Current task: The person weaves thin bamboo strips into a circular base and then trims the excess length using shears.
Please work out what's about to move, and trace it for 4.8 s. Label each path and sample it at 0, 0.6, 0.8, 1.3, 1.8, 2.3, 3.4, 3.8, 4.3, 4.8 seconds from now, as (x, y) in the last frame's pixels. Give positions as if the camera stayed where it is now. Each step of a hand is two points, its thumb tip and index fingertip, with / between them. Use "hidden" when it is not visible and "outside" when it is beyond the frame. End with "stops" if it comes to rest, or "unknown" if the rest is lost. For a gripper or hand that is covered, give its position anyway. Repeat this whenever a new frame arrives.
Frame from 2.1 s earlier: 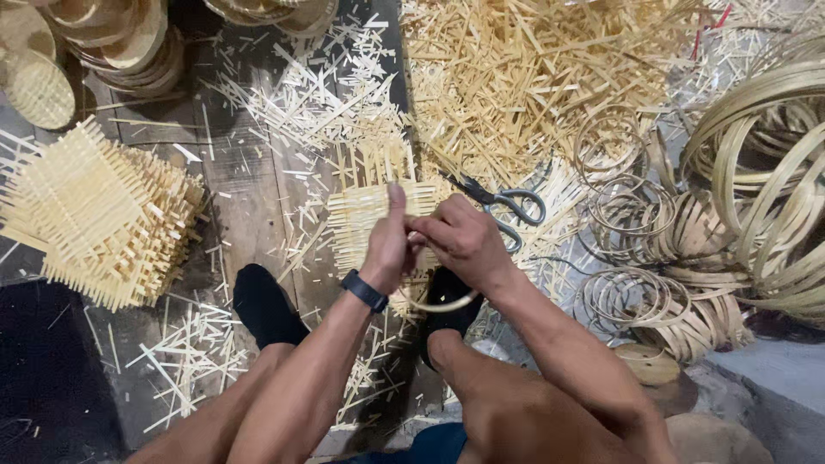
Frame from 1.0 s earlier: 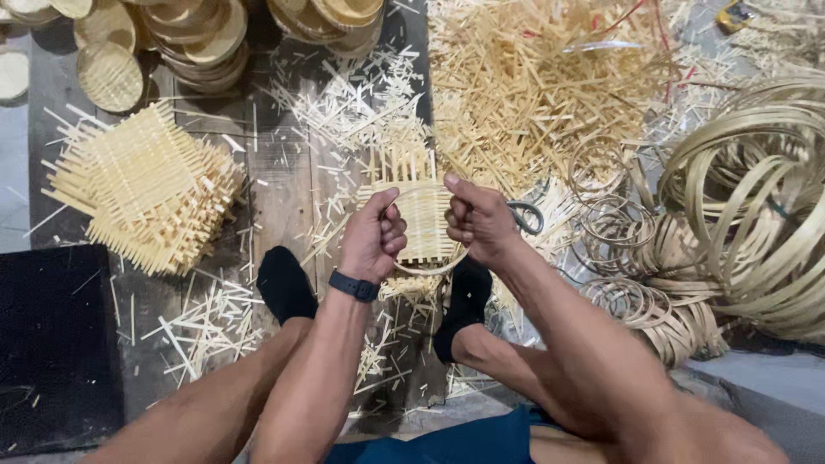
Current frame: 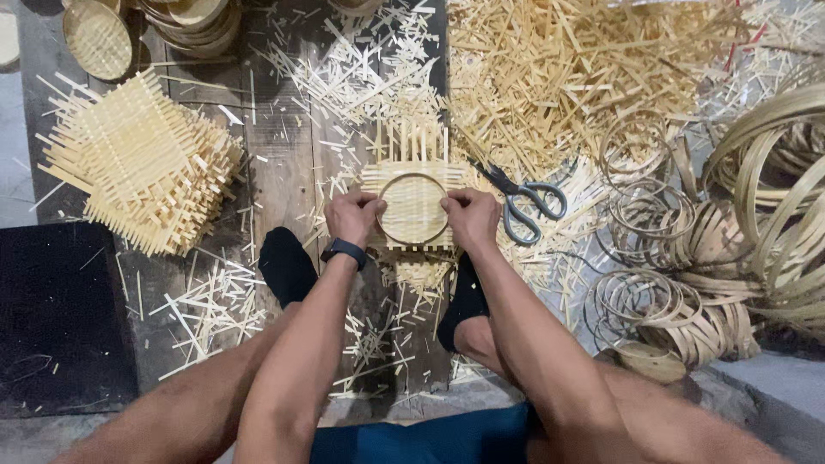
large metal shears: (513, 193) (513, 193) (513, 193) (513, 193) (513, 193) (513, 193) (529, 193) (524, 206) (484, 205) (495, 195)
thin bamboo ring: (414, 209) (408, 223) (404, 219) (407, 211) (406, 213) (407, 197) (433, 204) (426, 160) (422, 168) (418, 172)
woven bamboo mat: (414, 201) (414, 201) (414, 201) (414, 201) (412, 205) (412, 202) (420, 207) (419, 177) (420, 184) (417, 187)
round wooden mold with block handle: hidden hidden hidden hidden hidden hidden (434, 202) (426, 158) (424, 169) (421, 175)
left hand: (380, 202)/(374, 195) (378, 217)/(370, 211) (375, 214)/(368, 207) (380, 208)/(373, 202) (405, 181)/(402, 171) (405, 153)/(402, 156) (424, 237)/(435, 218) (426, 182)/(430, 147) (444, 181)/(415, 155) (431, 192)/(416, 159)
right hand: (446, 201)/(452, 195) (439, 212)/(443, 207) (435, 210)/(441, 205) (436, 197)/(441, 193) (394, 227)/(397, 245) (426, 167)/(436, 187) (550, 224)/(566, 203) (535, 227)/(541, 225) (483, 214)/(509, 209) (507, 198)/(518, 188)

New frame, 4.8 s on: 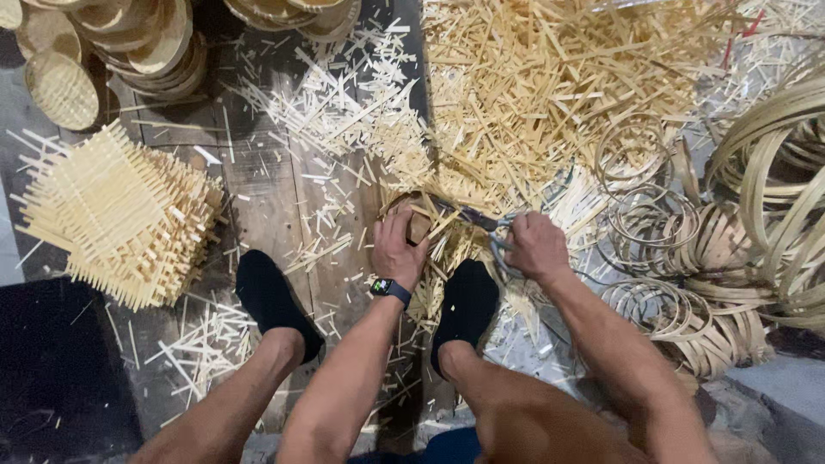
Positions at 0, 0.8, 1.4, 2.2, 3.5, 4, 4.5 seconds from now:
large metal shears: (492, 227) (487, 218) (467, 215) (462, 217) (463, 220) (466, 221) (521, 264)
thin bamboo ring: (411, 222) (415, 224) (417, 231) (417, 236) (404, 239) (400, 242) (399, 228)
woven bamboo mat: (412, 223) (413, 225) (415, 232) (415, 236) (403, 239) (400, 242) (397, 230)
round wooden mold with block handle: (415, 224) (414, 226) (416, 231) (419, 236) (406, 242) (404, 247) (401, 232)
left hand: (427, 240)/(409, 209) (415, 239)/(401, 205) (418, 247)/(408, 215) (426, 256)/(426, 224) (400, 259)/(410, 231) (408, 262)/(412, 244) (413, 249)/(398, 220)
right hand: (505, 238)/(515, 226) (502, 224)/(516, 209) (481, 231)/(507, 210) (477, 234)/(503, 213) (481, 230)/(497, 221) (482, 228)/(502, 228) (527, 279)/(533, 278)

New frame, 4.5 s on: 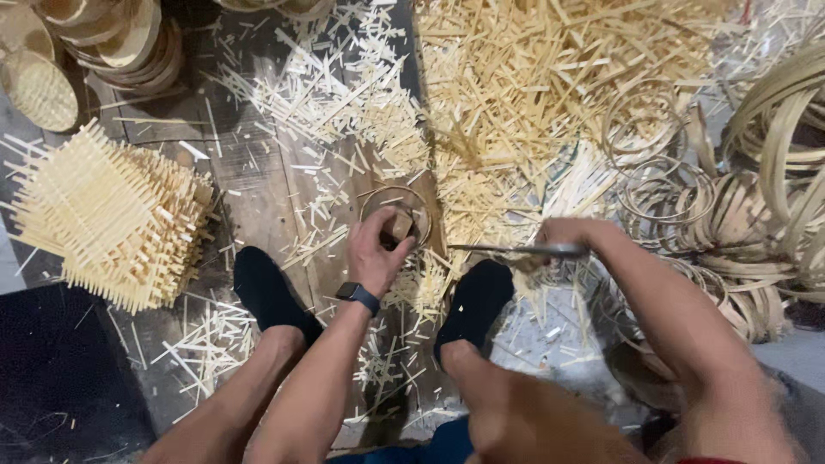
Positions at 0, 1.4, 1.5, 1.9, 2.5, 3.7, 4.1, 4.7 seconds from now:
large metal shears: (526, 250) (508, 147) stops
thin bamboo ring: (394, 220) (416, 222) (414, 217) (409, 222) (424, 239) (339, 127) outside outside
woven bamboo mat: (394, 220) (416, 222) (414, 217) (409, 222) (424, 237) (339, 127) outside outside
round wooden mold with block handle: (397, 224) (415, 219) (415, 214) (409, 223) (426, 258) (445, 225) (409, 225) (383, 218)
left hand: (410, 242)/(393, 212) (395, 185)/(394, 185) (383, 194)/(391, 194) (388, 236)/(394, 233) (411, 246)/(413, 225) (283, 95)/(285, 99) (374, 181)/(378, 185) (188, 212)/(111, 198)
right hand: (533, 266)/(539, 264) (445, 210)/(444, 212) (444, 219)/(442, 221) (435, 235)/(441, 237) (437, 241)/(426, 222) (461, 227)/(465, 228) (433, 223)/(423, 223) (411, 225)/(408, 238)

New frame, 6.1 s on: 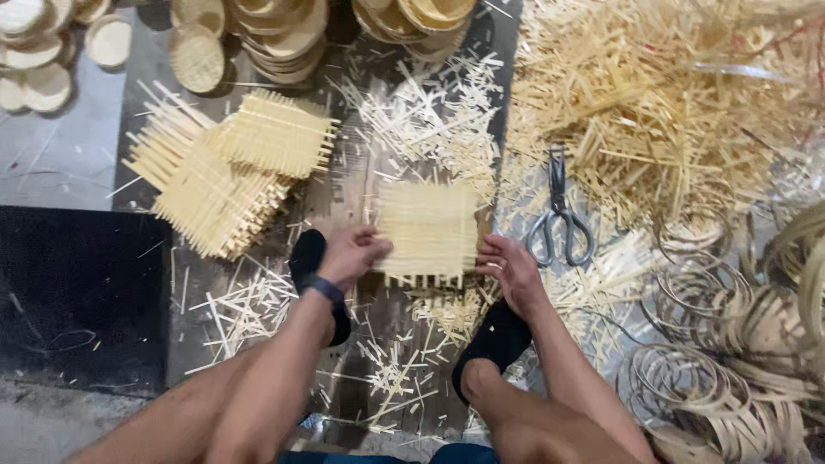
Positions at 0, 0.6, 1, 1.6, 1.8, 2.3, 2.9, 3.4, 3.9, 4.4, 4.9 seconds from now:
woven bamboo mat: (427, 232) (442, 238) stops
thin bamboo ring: hidden hidden hidden hidden hidden (529, 284) (512, 362) (450, 298) (447, 259) (450, 257) (448, 251)
left hand: (385, 245)/(380, 232) (418, 242)/(410, 233) (412, 245)/(399, 231) (382, 229)/(368, 216) (389, 213)/(373, 199) (502, 237)/(511, 236) (478, 217)/(487, 290) (409, 212)/(427, 252) (409, 203)/(415, 222) (439, 205)/(429, 220) (413, 236)/(407, 230)
right hand: (509, 246)/(490, 241) (473, 251)/(482, 242) (467, 249)/(481, 244) (675, 253)/(694, 246) (674, 251)/(678, 252) (577, 307)/(570, 299) (486, 330)/(487, 305) (422, 275)/(433, 261) (502, 220)/(477, 239) (490, 214)/(503, 245) (480, 240)/(486, 235)

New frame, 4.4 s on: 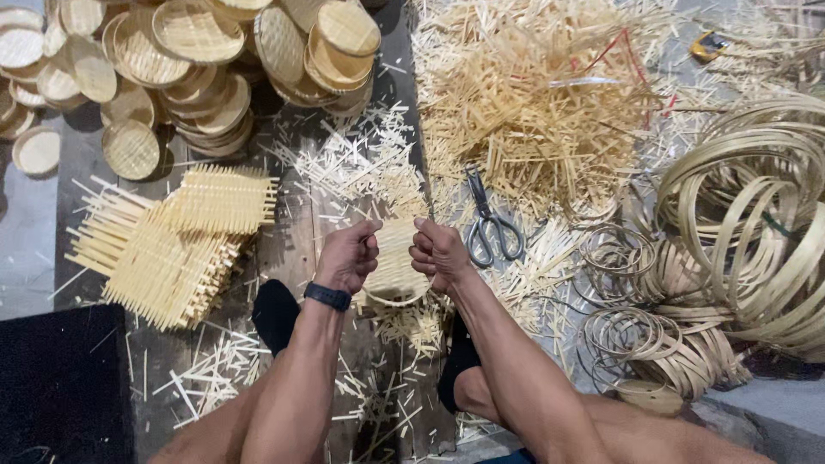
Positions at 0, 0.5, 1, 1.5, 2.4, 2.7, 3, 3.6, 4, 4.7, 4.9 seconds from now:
round wooden mold with block handle: hidden hidden hidden hidden hidden hidden hidden hidden hidden (409, 271) (407, 243)
woven bamboo mat: (393, 260) (393, 260) (393, 260) (393, 260) (393, 260) (401, 258) (398, 249) (397, 253) (391, 262) (402, 278) (402, 252)
thin bamboo ring: (394, 263) (397, 266) (396, 263) (398, 271) (392, 260) (391, 262) (389, 247) (394, 240) (389, 261) (408, 272) (405, 243)
left hand: (375, 222)/(370, 236) (363, 260)/(357, 257) (367, 263)/(361, 257) (374, 275)/(363, 270) (367, 252)/(359, 249) (396, 236)/(395, 226) (388, 214)/(389, 213) (395, 204)/(387, 212) (395, 248)/(385, 231) (421, 284)/(404, 251) (410, 258)/(406, 227)
right hand: (418, 218)/(435, 241) (422, 249)/(426, 245) (422, 251)/(426, 245) (422, 255)/(426, 251) (414, 245)/(419, 244) (388, 272)/(388, 295) (379, 264)/(377, 281) (402, 214)/(407, 226) (476, 190)/(487, 212) (500, 242)/(517, 218) (503, 248)/(515, 226)

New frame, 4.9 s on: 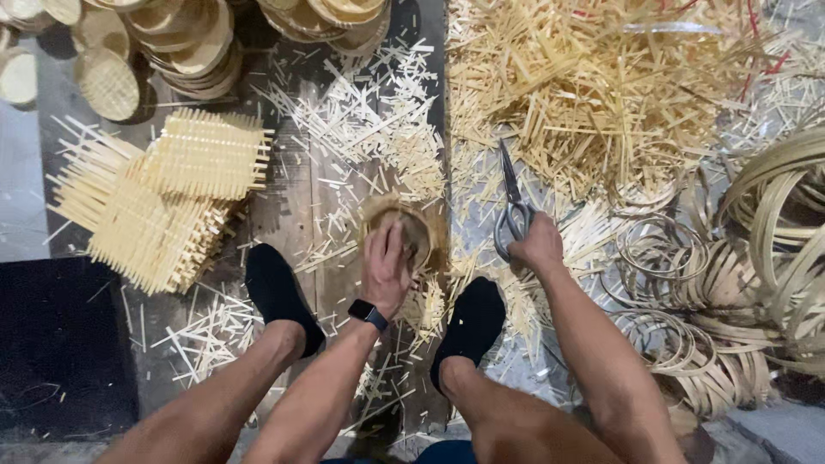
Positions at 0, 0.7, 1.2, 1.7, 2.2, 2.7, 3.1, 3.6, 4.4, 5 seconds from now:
large metal shears: (516, 206) (472, 248) (461, 229) (474, 233) (472, 235) (476, 243) (484, 253) (488, 246) (482, 238) (462, 230)
left hand: (404, 254)/(401, 222) (414, 241)/(401, 215) (406, 246)/(388, 219) (404, 250)/(396, 215) (414, 246)/(390, 219) (415, 244)/(386, 221) (422, 244)/(389, 229) (423, 246)/(392, 230) (404, 262)/(412, 230) (414, 258)/(421, 238)
right hand: (514, 247)/(534, 222) (468, 266)/(499, 255) (474, 242)/(491, 228) (486, 246)/(499, 239) (485, 241)/(496, 228) (470, 263)/(502, 242) (480, 272)/(509, 254) (484, 262)/(513, 250) (493, 244)/(511, 232) (468, 243)/(492, 225)

